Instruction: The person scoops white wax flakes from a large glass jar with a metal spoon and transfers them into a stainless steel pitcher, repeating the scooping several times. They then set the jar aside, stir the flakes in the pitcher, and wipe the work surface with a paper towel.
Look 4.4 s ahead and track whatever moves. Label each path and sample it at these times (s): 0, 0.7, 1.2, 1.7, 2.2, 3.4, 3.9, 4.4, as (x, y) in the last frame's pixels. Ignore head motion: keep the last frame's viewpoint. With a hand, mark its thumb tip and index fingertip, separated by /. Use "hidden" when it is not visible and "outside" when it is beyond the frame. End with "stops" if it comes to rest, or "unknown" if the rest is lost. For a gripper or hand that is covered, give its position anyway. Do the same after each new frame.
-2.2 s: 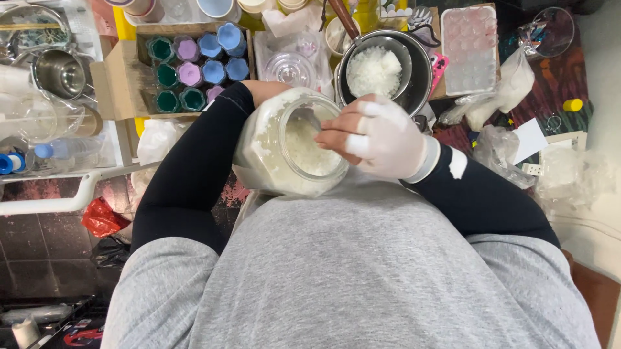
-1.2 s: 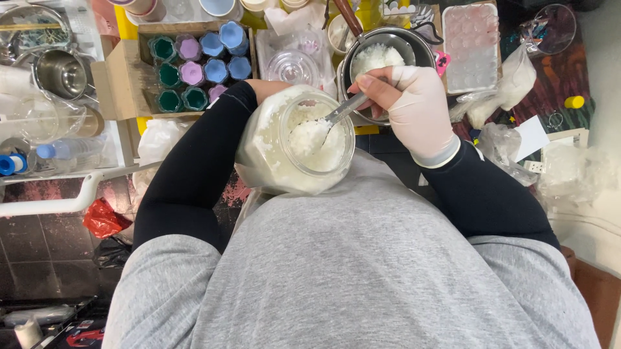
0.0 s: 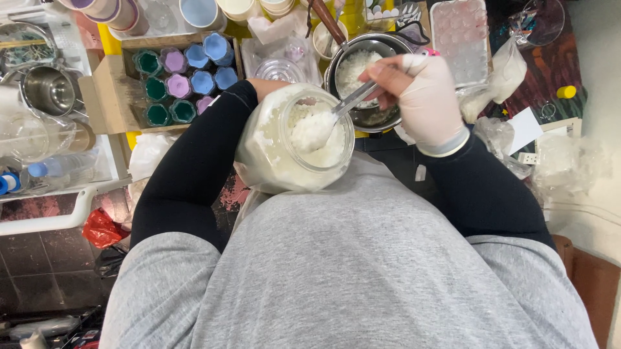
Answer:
metal scooping spoon: (342, 109) (395, 54) (380, 80) (383, 77) (388, 77) (391, 78) (396, 72) (382, 87)
left hand: (302, 108)/(316, 101) (288, 111)/(302, 104) (286, 109)/(300, 103) (296, 107)/(307, 100) (293, 105)/(303, 103) (296, 108)/(306, 105) stops
right hand: (374, 70)/(364, 81) (437, 37)/(428, 42) (391, 112)/(390, 109) (390, 111)/(394, 108) (398, 111)/(400, 105) (413, 94)/(411, 93) (401, 113)/(405, 105) (469, 72)/(449, 74)

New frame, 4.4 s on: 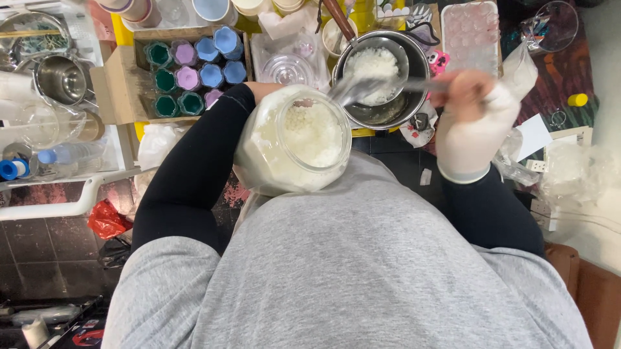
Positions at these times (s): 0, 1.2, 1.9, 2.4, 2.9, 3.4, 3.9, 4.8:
metal scooping spoon: (388, 86) (327, 126) (341, 113) (349, 105) (375, 87) (421, 55) (393, 80) (391, 78)
left hand: (302, 106)/(314, 100) (309, 109)/(317, 110) (312, 109)/(324, 105) (325, 108)/(337, 107) (307, 113)/(319, 108) (297, 110)/(308, 110) stops
right hand: (478, 72)/(457, 74) (335, 99)/(330, 109) (364, 75)/(354, 88) (370, 68)/(362, 81) (417, 37)/(405, 51) (467, 21)/(455, 30) (398, 114)/(400, 111) (391, 117)/(389, 109)

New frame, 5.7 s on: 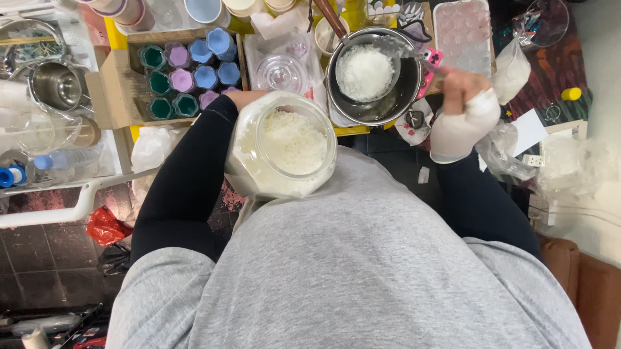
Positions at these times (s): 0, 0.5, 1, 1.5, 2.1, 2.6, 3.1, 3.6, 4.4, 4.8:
metal scooping spoon: (412, 57) (390, 74) (302, 127) (312, 136) (321, 127) (343, 107) (404, 58) (374, 80) (396, 79) (401, 73)
right hand: (442, 80)/(441, 82) (471, 83)/(452, 83) (300, 150)/(300, 141) (317, 109)/(311, 115) (343, 90)/(334, 96) (383, 62)/(372, 68) (457, 42)/(445, 46) (378, 118)/(378, 112) (400, 112)/(403, 108) (410, 103)/(414, 100)

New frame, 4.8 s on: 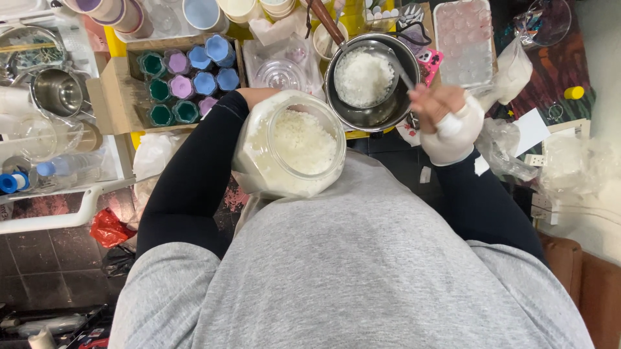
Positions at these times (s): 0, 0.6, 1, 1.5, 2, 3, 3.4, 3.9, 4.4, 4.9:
large glass jar of wax flakes: (289, 144) (290, 142) (288, 147) (287, 148) (253, 160) (258, 152) (256, 152) (260, 156) stops
metal scooping spoon: (401, 71) (398, 62) (297, 135) (257, 146) (257, 146) (257, 146) hidden hidden hidden hidden
clear glass jar lid: (278, 76) (278, 76) (278, 76) (278, 76) (293, 73) (304, 87) (232, 156) (239, 167) stops
left hand: (293, 112)/(305, 107) (300, 111)/(310, 105) (289, 117)/(302, 109) (284, 117)/(296, 112) (258, 126)/(270, 122) (246, 117)/(254, 112) (253, 116)/(262, 107) (264, 120)/(275, 110) (268, 117)/(281, 111) (263, 124)/(278, 113)
right hand: (410, 100)/(414, 97) (481, 53)/(462, 52) (309, 160)/(289, 155) (342, 129)/(331, 111) (309, 113)/(315, 108) (327, 81)/(337, 59) (249, 165)/(248, 127) (266, 175)/(253, 148) (270, 177)/(254, 154) (256, 173)/(250, 148)

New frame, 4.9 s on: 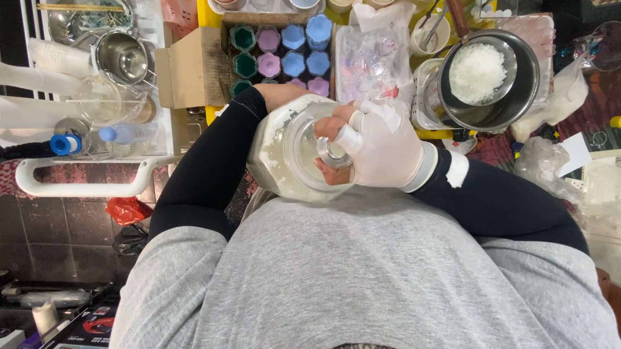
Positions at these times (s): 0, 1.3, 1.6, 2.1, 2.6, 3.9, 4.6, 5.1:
large glass jar of wax flakes: (299, 148) (299, 149) (299, 154) (330, 167) (426, 167) (545, 121) (520, 128) (530, 124)
clear glass jar lid: (323, 147) (326, 152) (327, 166) (363, 177) (494, 175) (547, 124) (525, 131) (533, 124)
left hand: (309, 116)/(323, 108) (315, 113)/(327, 112) (319, 115)/(327, 120) (334, 122)/(342, 126) (383, 128)/(394, 132) (438, 123)/(430, 127) (451, 125)/(444, 127) (435, 127)/(428, 128)
right hand: (319, 157)/(321, 132) (313, 179)/(323, 121) (350, 203)/(282, 144) (385, 211)/(330, 169) (487, 220)/(463, 168) (518, 143)/(539, 112) (501, 135)/(529, 120) (505, 141)/(532, 127)

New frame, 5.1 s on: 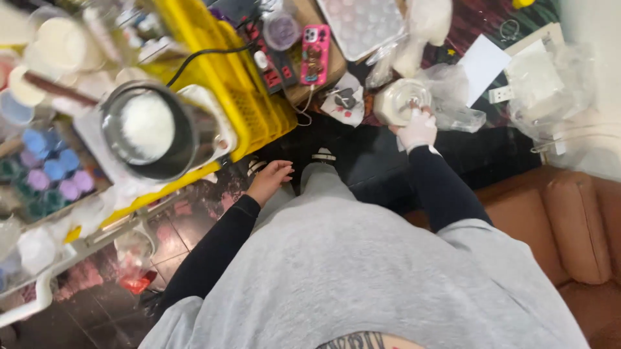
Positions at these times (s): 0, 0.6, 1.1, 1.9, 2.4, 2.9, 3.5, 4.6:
large glass jar of wax flakes: (403, 104) (410, 121) stops
clear glass jar lid: (408, 101) (446, 119) hidden hidden hidden hidden hidden hidden
long stirring spoon with wrapped handle: (101, 37) (101, 37) (101, 37) (101, 37) (101, 37) (172, 11) (182, 18) (218, 127)
left hand: (287, 167)/(290, 164) (239, 189)/(250, 185) (168, 190)/(180, 185) (181, 71)/(171, 70) (171, 59)/(167, 52) (172, 67)/(170, 55) (177, 83)/(166, 64) (88, 109)/(75, 88)
right hand: (390, 130)/(412, 102) (400, 136)/(410, 132) (308, 94)/(319, 99) (259, 112)/(270, 110) (177, 78)/(196, 73) (176, 7)/outside (179, 3)/outside (235, 134)/(236, 127)

